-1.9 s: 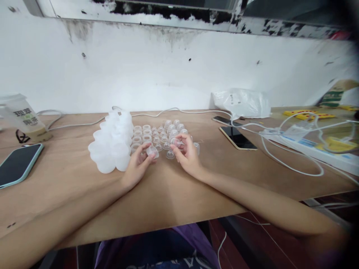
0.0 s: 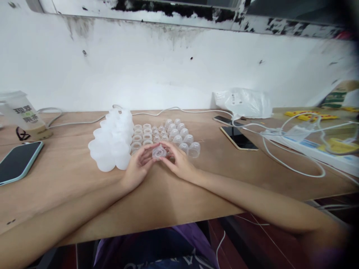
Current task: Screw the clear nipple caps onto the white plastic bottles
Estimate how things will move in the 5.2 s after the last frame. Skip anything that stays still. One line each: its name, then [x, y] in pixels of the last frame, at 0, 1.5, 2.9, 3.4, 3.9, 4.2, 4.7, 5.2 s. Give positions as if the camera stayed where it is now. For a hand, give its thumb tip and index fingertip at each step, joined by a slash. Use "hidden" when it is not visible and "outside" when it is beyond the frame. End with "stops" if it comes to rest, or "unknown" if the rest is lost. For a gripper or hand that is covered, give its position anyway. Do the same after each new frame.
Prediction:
clear silicone nipple: [160, 150] [158, 156] stops
left hand: [158, 159]/[158, 147] [156, 159]/[156, 158] [155, 160]/[154, 160] stops
right hand: [162, 158]/[158, 144] [162, 160]/[154, 152] [158, 158]/[158, 160] [162, 160]/[154, 153] stops

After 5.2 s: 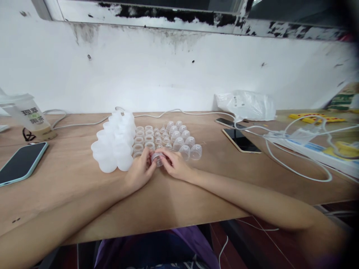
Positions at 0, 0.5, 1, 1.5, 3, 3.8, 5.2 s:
clear plastic screw ring: [158, 158] [158, 158] [161, 157] [166, 150] [178, 137] [172, 145] [171, 144]
clear silicone nipple: [158, 157] [158, 157] [161, 158] [166, 152] [180, 136] [176, 144] [174, 142]
white plastic bottle: [123, 156] [123, 156] [123, 156] [123, 156] [154, 144] [154, 154] [154, 152]
left hand: [157, 160]/[154, 159] [156, 159]/[155, 160] [161, 166]/[157, 159] [127, 158]/[125, 139] [158, 152]/[155, 139] [157, 161]/[156, 145] [157, 161]/[156, 143]
right hand: [162, 158]/[154, 154] [162, 159]/[154, 154] [165, 157]/[155, 153] [166, 154]/[162, 141] [176, 140]/[178, 132] [172, 155]/[167, 137] [171, 151]/[169, 139]

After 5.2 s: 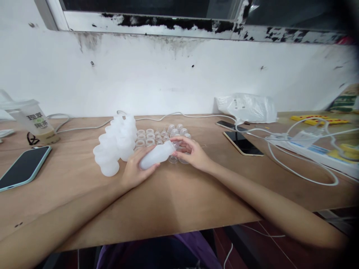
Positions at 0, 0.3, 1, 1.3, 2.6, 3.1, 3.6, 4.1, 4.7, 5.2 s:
clear plastic screw ring: [172, 147] [172, 147] [173, 150] [172, 150] [173, 151] [175, 152] [174, 153] [168, 143] [164, 141] [163, 139]
clear silicone nipple: [176, 146] [175, 146] [177, 149] [177, 148] [178, 150] [180, 150] [179, 151] [173, 140] [168, 138] [167, 136]
white plastic bottle: [155, 155] [155, 155] [156, 157] [156, 156] [157, 157] [159, 159] [158, 159] [154, 152] [151, 150] [150, 150]
clear dome cover: [199, 153] [199, 153] [199, 153] [199, 153] [199, 153] [199, 153] [199, 153] [199, 153] [200, 152] [178, 137]
left hand: [158, 164]/[157, 146] [158, 163]/[156, 145] [159, 166]/[159, 148] [159, 165]/[159, 147] [160, 165]/[159, 148] [161, 168]/[161, 150] [160, 168]/[160, 150] [158, 161]/[153, 144] [156, 157]/[150, 143] [155, 156]/[149, 144]
right hand: [172, 154]/[170, 142] [175, 151]/[168, 140] [173, 152]/[167, 143] [174, 154]/[166, 141] [174, 158]/[167, 144] [172, 154]/[172, 152] [172, 160]/[170, 149] [184, 146]/[181, 129] [203, 155]/[198, 150] [180, 144]/[178, 135]

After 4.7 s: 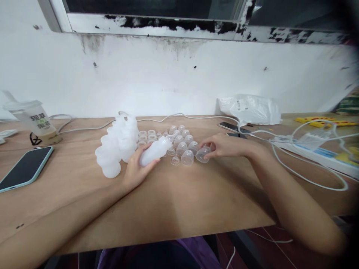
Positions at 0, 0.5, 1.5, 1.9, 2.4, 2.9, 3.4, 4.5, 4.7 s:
clear plastic screw ring: [167, 142] [165, 141] [166, 143] [165, 143] [172, 147] [172, 149] [174, 151] [203, 121] [203, 120]
clear silicone nipple: [171, 139] [169, 138] [170, 139] [170, 139] [177, 144] [177, 147] [180, 148] [206, 116] [205, 114]
white plastic bottle: [153, 152] [152, 151] [153, 152] [152, 153] [156, 155] [157, 158] [158, 159] [201, 130] [199, 129]
clear dome cover: [203, 154] [180, 139] [183, 141] [182, 141] [181, 144] [180, 146] [181, 147] [205, 116] [204, 115]
left hand: [158, 159]/[152, 144] [157, 158]/[151, 145] [157, 159]/[152, 146] [158, 159]/[152, 145] [160, 163]/[156, 148] [162, 166]/[158, 150] [162, 166]/[160, 151] [162, 167]/[165, 159] [164, 171]/[168, 166]
right hand: [206, 157]/[201, 151] [182, 146]/[181, 136] [183, 144]/[183, 135] [183, 144]/[181, 135] [180, 151]/[176, 138] [179, 155]/[176, 140] [180, 157]/[175, 142] [196, 136]/[201, 128] [195, 137]/[199, 130]

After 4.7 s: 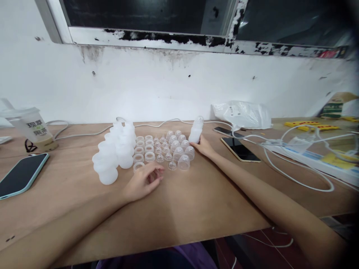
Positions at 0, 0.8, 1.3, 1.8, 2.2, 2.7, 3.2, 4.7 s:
clear plastic screw ring: [139, 167] [139, 167] [139, 167] [139, 167] [139, 167] [140, 167] [148, 168] [151, 161]
clear silicone nipple: [173, 165] [173, 165] [173, 165] [173, 165] [173, 165] [171, 166] [165, 170] [152, 159]
left hand: [161, 177]/[165, 172] [163, 188]/[167, 179] [160, 196]/[163, 187] [162, 195]/[168, 182] [160, 192]/[165, 185] [150, 177]/[153, 172] [150, 172]/[152, 161] [154, 167]/[152, 154]
right hand: [191, 142]/[195, 135] [175, 157]/[175, 133] [157, 192]/[147, 173] [159, 190]/[149, 171] [160, 187]/[149, 171] [176, 166]/[170, 165] [162, 177]/[158, 167] [159, 166]/[149, 159]

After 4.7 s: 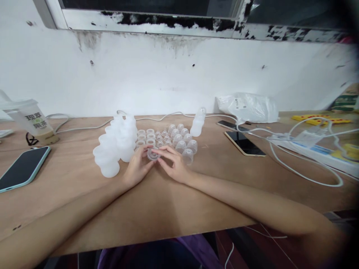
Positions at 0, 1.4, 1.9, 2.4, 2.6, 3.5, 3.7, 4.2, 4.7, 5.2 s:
clear plastic screw ring: [153, 154] [158, 159] [157, 158] [157, 159] [157, 160] [157, 161] [157, 161] [158, 159] [159, 159] [167, 158]
clear silicone nipple: [154, 152] [158, 157] [157, 157] [157, 158] [157, 158] [157, 160] [157, 160] [158, 159] [159, 161] [167, 160]
left hand: [156, 160]/[153, 147] [154, 162]/[154, 160] stops
right hand: [161, 159]/[151, 152] [159, 163]/[156, 154] [159, 162]/[156, 155] [158, 158]/[153, 154] [158, 158]/[152, 154] [158, 158]/[152, 156] [158, 159]/[153, 156] [160, 159]/[153, 155] [161, 161]/[153, 153] [166, 154]/[162, 153]

